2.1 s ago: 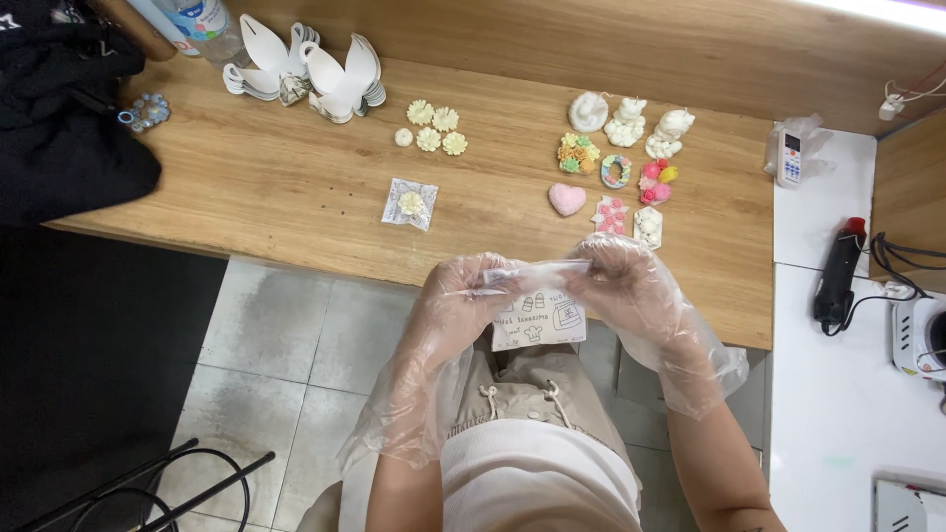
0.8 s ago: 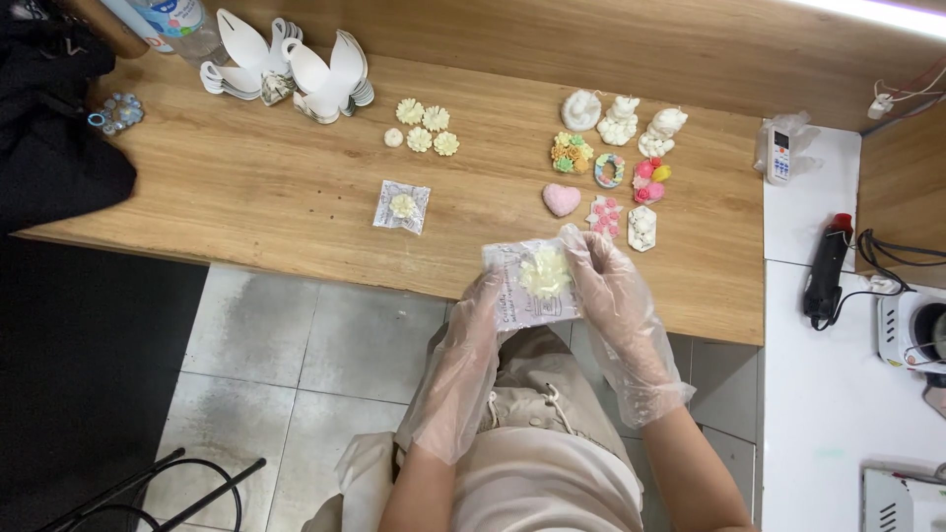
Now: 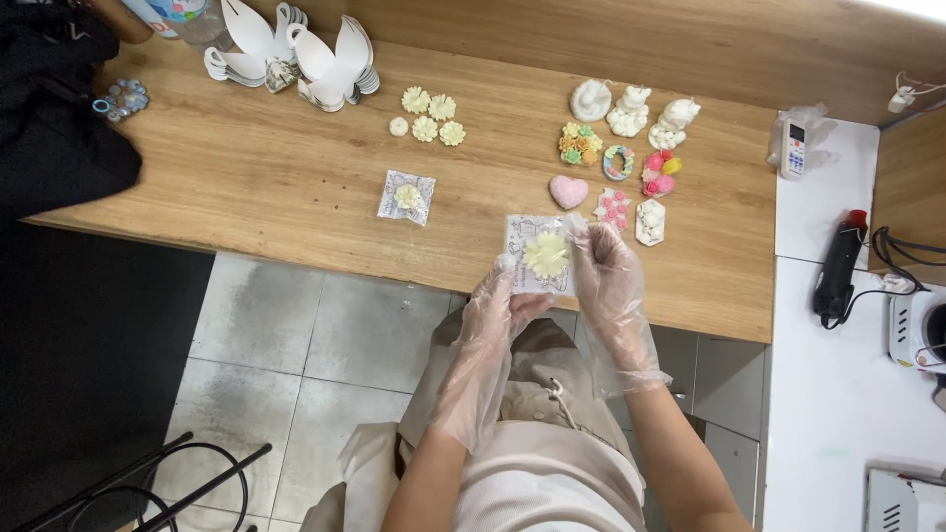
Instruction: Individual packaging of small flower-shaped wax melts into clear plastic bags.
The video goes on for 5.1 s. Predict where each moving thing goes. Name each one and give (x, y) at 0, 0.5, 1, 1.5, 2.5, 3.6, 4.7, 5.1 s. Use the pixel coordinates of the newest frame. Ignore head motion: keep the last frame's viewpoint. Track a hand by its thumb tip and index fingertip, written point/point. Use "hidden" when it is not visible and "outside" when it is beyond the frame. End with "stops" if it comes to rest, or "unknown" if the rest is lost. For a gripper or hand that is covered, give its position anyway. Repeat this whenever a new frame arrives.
printed plastic bag containing a cream flower wax melt: (542, 254) (489, 227) (458, 209) (467, 211) stops
small clear printed plastic bag: hidden hidden hidden hidden hidden outside outside (508, 193)
left hand: (506, 265)/(527, 261) (442, 268)/(454, 270) (449, 277)/(464, 278) (549, 311)/(543, 330) outside outside outside (479, 282)/(488, 248)
right hand: (573, 235)/(568, 245) (503, 222)/(498, 221) (472, 202)/(477, 206) (519, 206)/(534, 192) outside outside outside (677, 80)/(617, 69)

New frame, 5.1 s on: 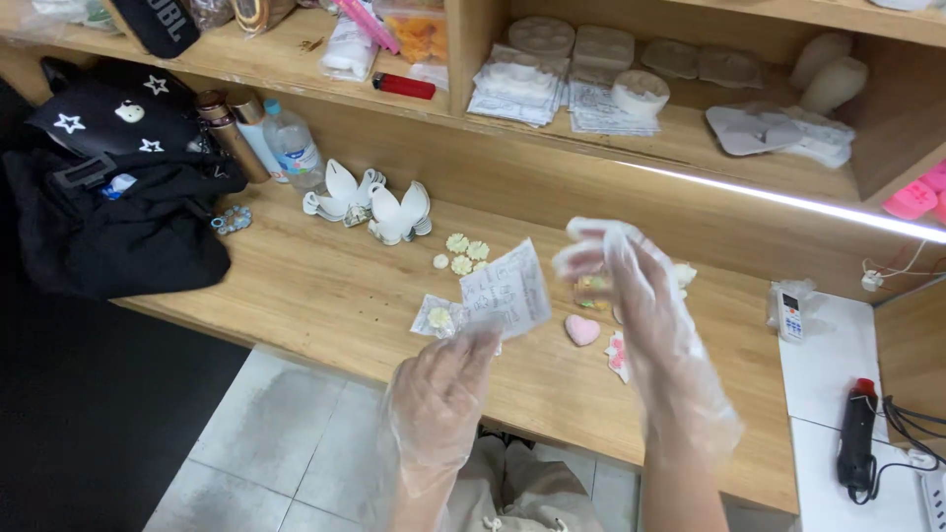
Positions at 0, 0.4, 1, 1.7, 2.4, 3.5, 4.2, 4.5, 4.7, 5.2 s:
small clear printed plastic bag: (506, 291) (568, 348) (519, 380) (548, 406) (557, 417) (546, 376) (527, 364) (507, 372) stops
left hand: (479, 357)/(487, 326) (530, 387)/(497, 338) (522, 395)/(517, 376) (540, 405)/(536, 398) (545, 411)/(541, 411) (564, 398)/(523, 366) (526, 383)/(503, 343) (511, 380)/(490, 349) (503, 372)/(474, 332) (504, 378)/(479, 330)
right hand: (622, 231)/(587, 222) (600, 353)/(596, 332) (565, 411)/(570, 379) (579, 400)/(580, 387) (602, 393)/(594, 389) (581, 399)/(583, 382) (541, 421)/(544, 399) (516, 431)/(514, 407) (520, 420)/(528, 394) (535, 399)/(549, 368)

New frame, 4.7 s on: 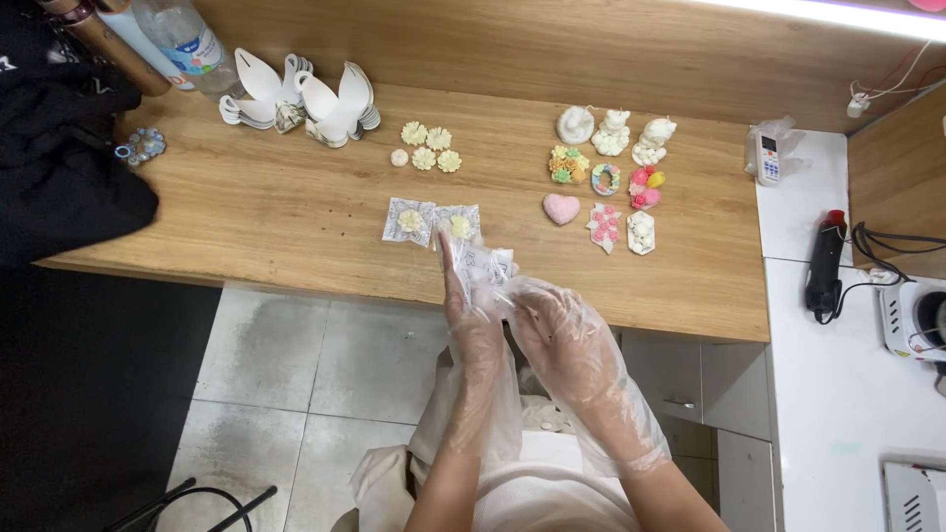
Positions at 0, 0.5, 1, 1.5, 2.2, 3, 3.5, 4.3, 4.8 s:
small clear printed plastic bag: (485, 272) (490, 277) (514, 285) (526, 289) (514, 300) (515, 305) (477, 294) (470, 293) (465, 293)
left hand: (484, 272)/(444, 234) (486, 279)/(449, 232) (517, 295)/(487, 238) (521, 300)/(502, 242) (486, 277)/(495, 259) (496, 278)/(495, 256) (454, 269)/(466, 256) (444, 271)/(458, 257) (440, 271)/(454, 258)
right hand: (512, 320)/(518, 291) (526, 295)/(537, 259) (558, 279)/(560, 262) (563, 286)/(564, 268) (539, 306)/(534, 286) (544, 306)/(545, 274) (893, 225)/(858, 238) (820, 229)/(811, 238) (919, 256)/(789, 158)

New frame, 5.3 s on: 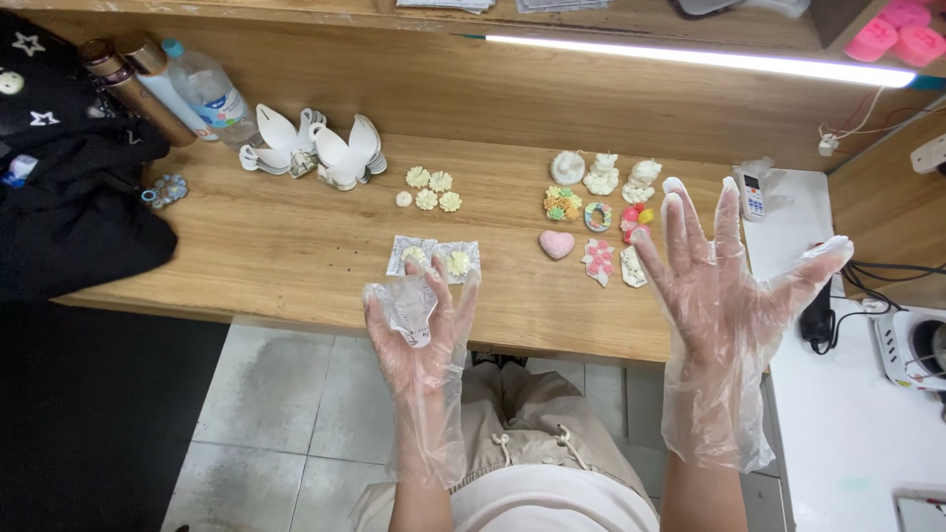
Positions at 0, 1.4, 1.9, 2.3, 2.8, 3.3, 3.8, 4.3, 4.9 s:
small clear printed plastic bag: (409, 310) (415, 332) (414, 329) (427, 321) (477, 298) (480, 293) (462, 299) (458, 294) (459, 303)
cream flower-shaped wax melt: (449, 201) (442, 190) (466, 216) (529, 235) (811, 249) (503, 327) (469, 316) (479, 308) (476, 312)
left hand: (368, 299)/(414, 261) (383, 321)/(406, 310) (382, 314)/(405, 304) (398, 304)/(425, 295) (443, 278)/(476, 284) (434, 273)/(480, 268) (416, 281)/(461, 263) (409, 290)/(444, 262) (407, 291)/(446, 265)
right hand: (852, 262)/(730, 190) (450, 219)/(450, 192) (466, 236)/(471, 214) (540, 237)/(529, 244) (818, 262)/(797, 253) (510, 366)/(506, 312) (493, 366)/(488, 321) (498, 347)/(507, 315) (506, 345)/(517, 315)

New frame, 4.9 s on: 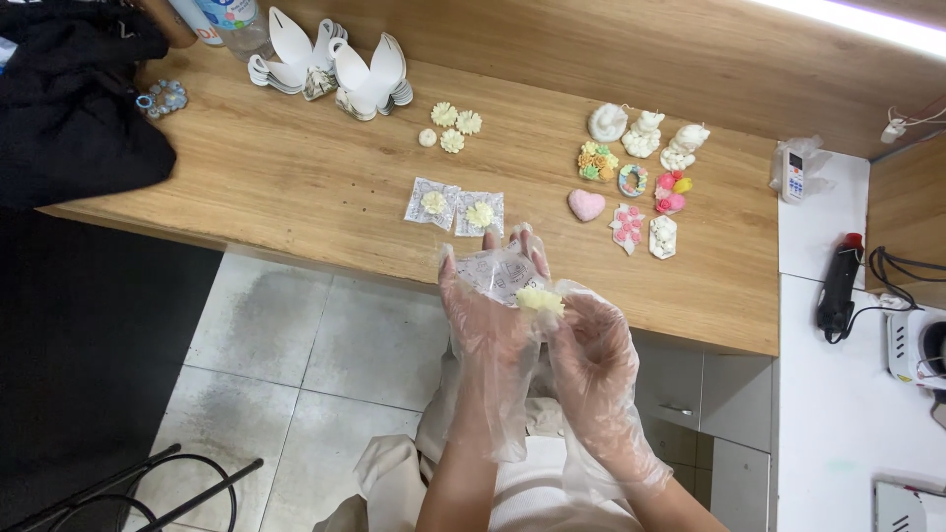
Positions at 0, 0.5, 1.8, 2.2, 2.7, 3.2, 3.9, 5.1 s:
small clear printed plastic bag: (498, 275) (500, 277) (492, 280) (492, 281) (508, 285) (558, 311) (577, 325) (624, 335)
cream flower-shaped wax melt: (540, 300) (534, 308) (523, 297) (504, 293) (503, 276) (559, 294) (581, 305) hidden
left hand: (444, 257)/(487, 231) (449, 259)/(489, 236) (434, 273)/(467, 229) (431, 265)/(466, 225) (448, 261)/(491, 224) (512, 266)/(563, 249) (543, 277)/(577, 270) (581, 315)/(593, 278)
right hand: (552, 330)/(568, 299) (543, 346)/(565, 314) (544, 342)/(565, 324) (533, 363)/(527, 335) (559, 383)/(572, 359) (602, 333)/(606, 308) (630, 365)/(633, 321) (655, 306)/(652, 272)

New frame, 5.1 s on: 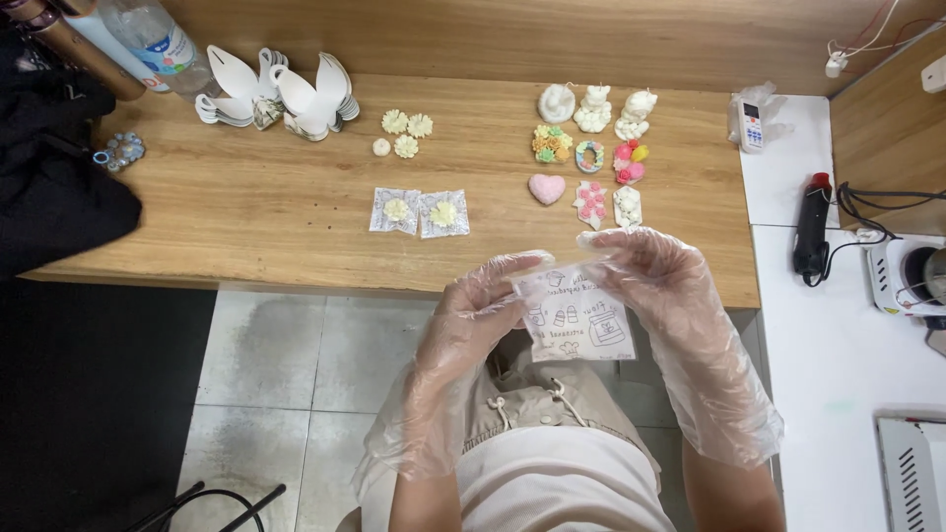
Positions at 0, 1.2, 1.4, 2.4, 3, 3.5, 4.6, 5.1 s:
small clear printed plastic bag: (573, 312) (573, 322) (572, 322) (561, 312) (546, 321) (541, 298) (531, 297) (542, 290)
left hand: (532, 299)/(539, 261) (505, 300)/(522, 289) (502, 300)/(524, 298) (521, 305)/(520, 256) (524, 317)/(529, 280) (505, 288)/(506, 257) (466, 253)/(535, 263) (454, 255)/(540, 259)
right hand: (596, 280)/(589, 247) (604, 277)/(596, 274) (607, 278)/(605, 279) (654, 261)/(655, 265) (577, 311)/(572, 297) (573, 293)/(589, 288) (570, 271)/(565, 264) (571, 261)/(569, 274)

